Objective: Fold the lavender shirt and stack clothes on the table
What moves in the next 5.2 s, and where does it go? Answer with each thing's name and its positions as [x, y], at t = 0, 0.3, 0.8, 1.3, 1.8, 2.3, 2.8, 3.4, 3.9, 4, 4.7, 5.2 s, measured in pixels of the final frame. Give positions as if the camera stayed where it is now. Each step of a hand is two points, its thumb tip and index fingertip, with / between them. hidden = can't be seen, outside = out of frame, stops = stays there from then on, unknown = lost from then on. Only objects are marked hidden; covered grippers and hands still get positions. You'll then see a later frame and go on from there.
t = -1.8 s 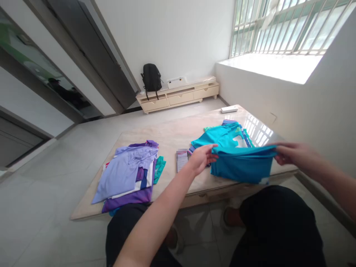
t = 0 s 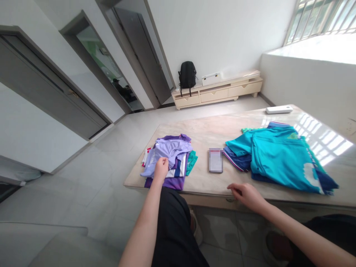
lavender shirt: [165, 154] [210, 202] [229, 221] [228, 218] [227, 222] [223, 216] [220, 212] [220, 209] [221, 207] [223, 208] [228, 192] [237, 193]
left hand: [171, 157]/[171, 158] [206, 200]/[211, 196] [215, 199]/[216, 192] [219, 199]/[222, 192] [220, 205]/[222, 201] [223, 191]/[220, 195] [222, 186]/[219, 190] [221, 190]/[218, 192] [222, 184]/[220, 185] [222, 186]/[220, 187] [215, 175]/[212, 179] [226, 198]/[222, 192]
right hand: [231, 191]/[227, 190] [224, 194]/[210, 202] [221, 199]/[215, 197] [220, 203]/[214, 198] [219, 209]/[215, 205] [221, 232]/[215, 219] [225, 225]/[225, 223] [226, 227]/[223, 209] [221, 219]/[221, 219] [222, 211]/[222, 219] [238, 184]/[238, 196] [242, 177]/[237, 184]

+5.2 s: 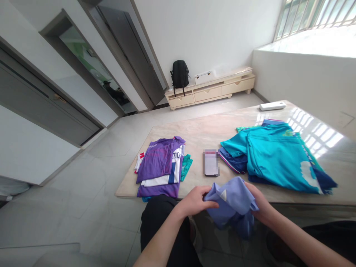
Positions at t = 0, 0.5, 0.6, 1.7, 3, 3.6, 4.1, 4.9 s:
lavender shirt: [233, 205] [229, 207] [226, 208] [230, 209] [234, 209] [226, 203] [222, 206] [227, 217]
left hand: [223, 208]/[218, 200] [220, 198]/[222, 192] [220, 198]/[223, 192] [219, 208]/[218, 208] [211, 223]/[213, 220] [198, 188]/[199, 191] [191, 190]/[193, 187] [200, 189]/[199, 196]
right hand: [238, 182]/[234, 189] [239, 180]/[226, 180] [231, 195]/[222, 179] [238, 191]/[234, 188] [239, 185]/[238, 186] [242, 182]/[241, 181] [247, 190]/[242, 186] [238, 199]/[236, 197]

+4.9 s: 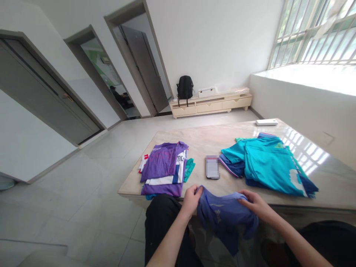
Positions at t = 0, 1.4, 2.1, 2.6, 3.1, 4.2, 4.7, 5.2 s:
lavender shirt: [227, 214] [226, 210] [227, 208] [228, 208] [228, 208] [228, 213] [229, 219] [250, 266]
left hand: [203, 186]/[202, 194] [201, 185]/[201, 186] [202, 184]/[198, 186] [202, 185]/[199, 185] [203, 184]/[200, 186] [201, 192]/[201, 191] [207, 202]/[202, 201] outside
right hand: [237, 198]/[235, 198] [243, 196]/[244, 198] [242, 197]/[243, 199] [243, 197]/[247, 200] [244, 194]/[244, 196] [247, 201]/[248, 204] [249, 209]/[249, 212] outside

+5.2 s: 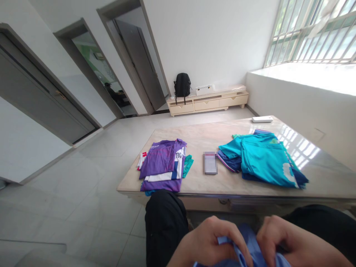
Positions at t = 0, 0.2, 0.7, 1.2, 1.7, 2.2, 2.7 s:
lavender shirt: [246, 249] [250, 252] [249, 255] [235, 234] [232, 225] [238, 223] [239, 225]
left hand: [243, 258]/[244, 265] [249, 237]/[252, 247] [261, 254]/[263, 241] [230, 213]/[230, 212] [227, 210]/[229, 209] [220, 200]/[221, 198] [217, 200]/[219, 199]
right hand: outside [251, 252]/[251, 242] [247, 256]/[248, 235] [252, 222]/[237, 203] [246, 211]/[243, 208] [246, 213]/[244, 206] [247, 214]/[242, 207]

